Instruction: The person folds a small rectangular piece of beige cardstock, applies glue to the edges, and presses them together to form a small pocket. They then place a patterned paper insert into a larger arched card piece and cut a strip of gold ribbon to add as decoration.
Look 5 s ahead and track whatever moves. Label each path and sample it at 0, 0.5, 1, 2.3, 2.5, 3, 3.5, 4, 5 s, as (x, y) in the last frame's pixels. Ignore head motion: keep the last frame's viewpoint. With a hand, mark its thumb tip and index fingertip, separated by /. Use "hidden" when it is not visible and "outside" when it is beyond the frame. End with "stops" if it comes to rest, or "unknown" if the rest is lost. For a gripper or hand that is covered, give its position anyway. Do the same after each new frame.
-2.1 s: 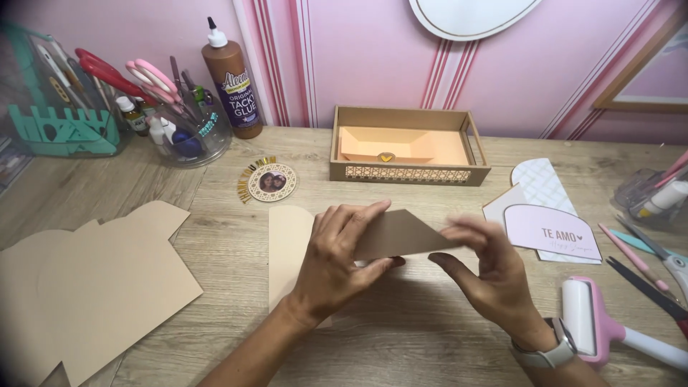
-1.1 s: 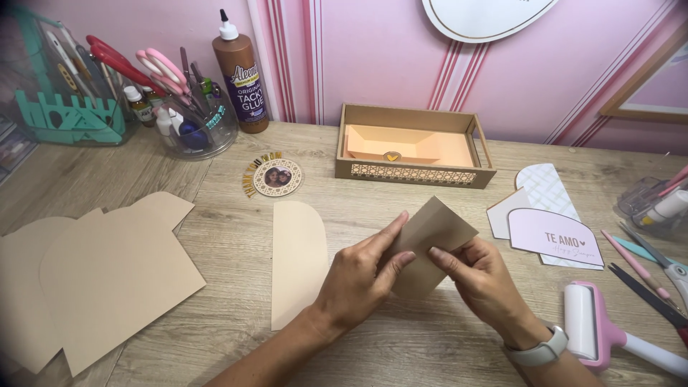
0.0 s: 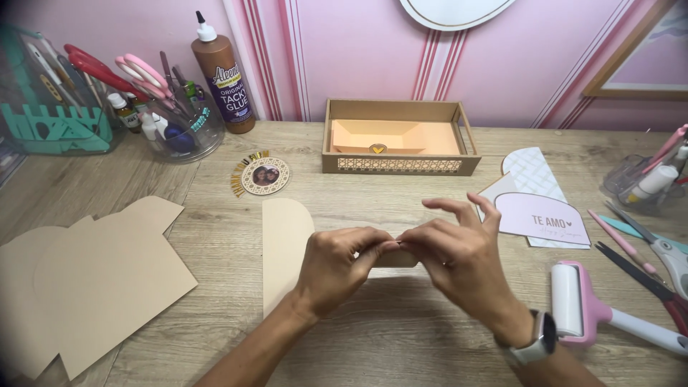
small folded beige cardstock piece: (394, 255) (387, 231) (407, 216) (375, 200) (382, 204) (383, 203) (390, 207) (406, 309) (403, 241)
left hand: (395, 247)/(395, 243) (357, 217)/(358, 213) (377, 241)/(376, 212) (370, 221)/(372, 213) (382, 229)/(383, 214) (377, 230)/(385, 213) (363, 214)/(359, 211) (390, 262)/(389, 221) (376, 237)/(363, 196)
right hand: (401, 248)/(401, 242) (442, 222)/(448, 222) (434, 230)/(431, 223) (420, 249)/(425, 234) (407, 249)/(407, 241) (419, 249)/(407, 241) (423, 239)/(429, 222) (419, 262)/(426, 220) (409, 257)/(408, 248)

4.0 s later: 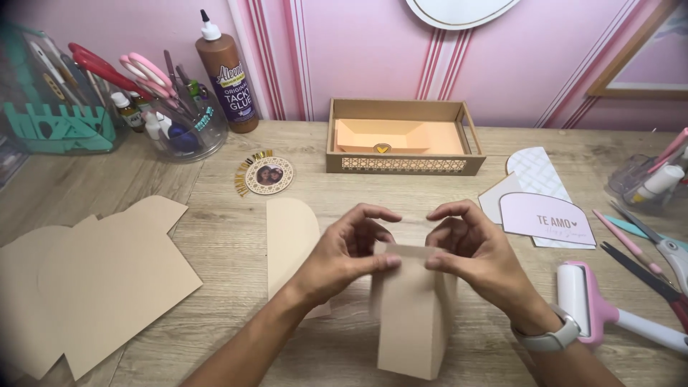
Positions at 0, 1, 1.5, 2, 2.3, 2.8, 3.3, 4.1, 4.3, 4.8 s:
small folded beige cardstock piece: (413, 310) (410, 241) (406, 249) (390, 250) (409, 227) (408, 222) (399, 234) (409, 241) (403, 245) (408, 250)
left hand: (397, 263)/(396, 222) (382, 237)/(369, 196) (385, 235)/(374, 197) (375, 223)/(379, 213) (378, 245)/(386, 221) (379, 237)/(368, 188) (365, 226)/(362, 180) (374, 232)/(391, 208) (373, 228)/(394, 216) (393, 249)/(398, 227)
right hand: (426, 262)/(432, 221) (415, 258)/(414, 249) (411, 261)/(407, 258) (406, 271)/(400, 228) (436, 233)/(441, 202) (436, 240)/(448, 227) (426, 267)/(423, 254) (423, 256)/(423, 221) (428, 252)/(422, 235) (429, 249)/(425, 228)

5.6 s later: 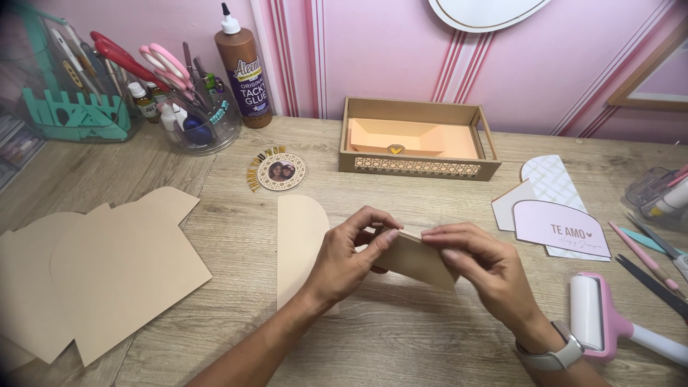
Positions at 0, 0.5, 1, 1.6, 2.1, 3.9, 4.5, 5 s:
small folded beige cardstock piece: (416, 258) (422, 253) (421, 245) (420, 237) (423, 238) (432, 272) (432, 277) (430, 278)
small white glue bottle with yellow tip: (674, 198) (674, 198) (674, 198) (674, 198) (674, 198) (547, 299) (440, 307) (442, 307)
left hand: (397, 234)/(400, 229) (399, 243)/(384, 212) (391, 230)/(398, 216) (395, 238)/(390, 225) (387, 236)/(384, 226) (381, 281)/(416, 233) (402, 283)/(425, 240) (396, 284)/(424, 239)
right hand: (445, 250)/(425, 242) (439, 255)/(434, 233) (449, 250)/(446, 226) (444, 252)/(443, 233) (450, 246)/(444, 227) (571, 305)/(578, 259) (443, 305)/(455, 295) (444, 307)/(455, 296)

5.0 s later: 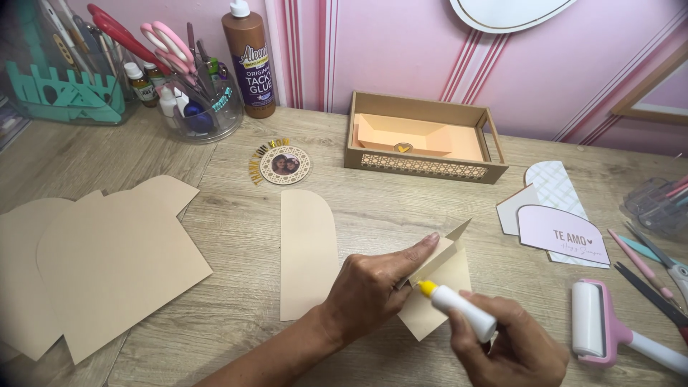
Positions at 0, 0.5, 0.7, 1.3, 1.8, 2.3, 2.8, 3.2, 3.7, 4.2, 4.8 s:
small white glue bottle with yellow tip: (459, 307) (454, 309) (453, 310) (463, 303) (476, 294) (477, 294) (484, 291) (499, 286) (505, 281) (507, 282) (507, 290)
right hand: (453, 306)/(464, 296) (451, 305)/(463, 294) (452, 306)/(463, 292) (454, 304)/(466, 293) (467, 297)/(479, 282) (470, 298)/(480, 283) (478, 296)/(492, 279) (486, 289)/(501, 275) (493, 283)/(508, 271) (496, 282)/(511, 271) (500, 293)/(518, 278)

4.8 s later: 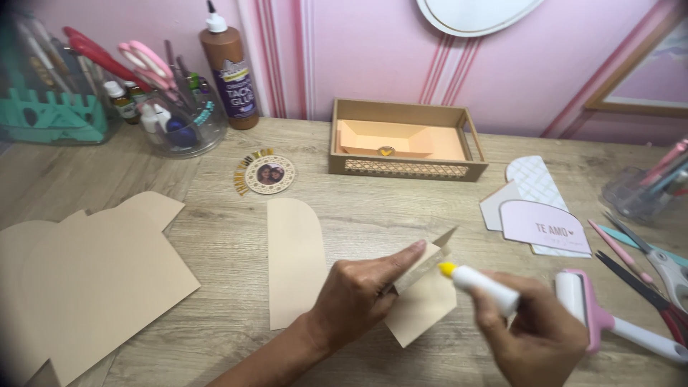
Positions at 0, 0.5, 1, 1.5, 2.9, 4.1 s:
small folded beige cardstock piece: (423, 287) (416, 294) (421, 285) (419, 264) (424, 267) (425, 267)
small white glue bottle with yellow tip: (482, 286) outside (679, 193) (654, 195) stops
left hand: (381, 288)/(421, 246) (377, 280)/(416, 259) (371, 280)/(413, 247) (376, 266)/(411, 245) (405, 261)/(417, 247) (405, 262)/(404, 251)
right hand: (480, 289)/(496, 274) (685, 178)/outside (641, 192)/(684, 179) (440, 290)/(453, 281) (444, 265)/(444, 248) (446, 265)/(446, 252)

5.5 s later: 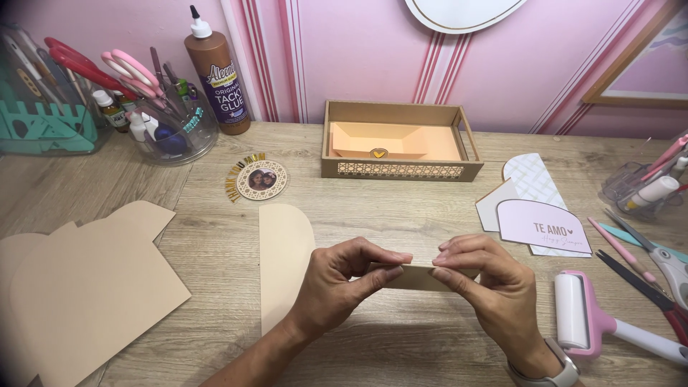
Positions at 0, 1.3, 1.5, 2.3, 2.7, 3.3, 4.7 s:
small folded beige cardstock piece: (419, 277) (413, 286) (416, 281) (412, 289) (410, 285) (417, 282) (411, 264)
left hand: (398, 275)/(399, 265) (401, 274)/(399, 257) (407, 287)/(400, 273) (403, 273)/(400, 269) (404, 274)/(398, 268) (406, 270)/(404, 266) (401, 266)/(405, 265)
right hand: (437, 274)/(440, 267) (430, 275)/(433, 266) (432, 270)/(433, 265) (423, 276)/(421, 269) (424, 281)/(425, 272) (427, 279)/(430, 272) (421, 257)/(416, 260)

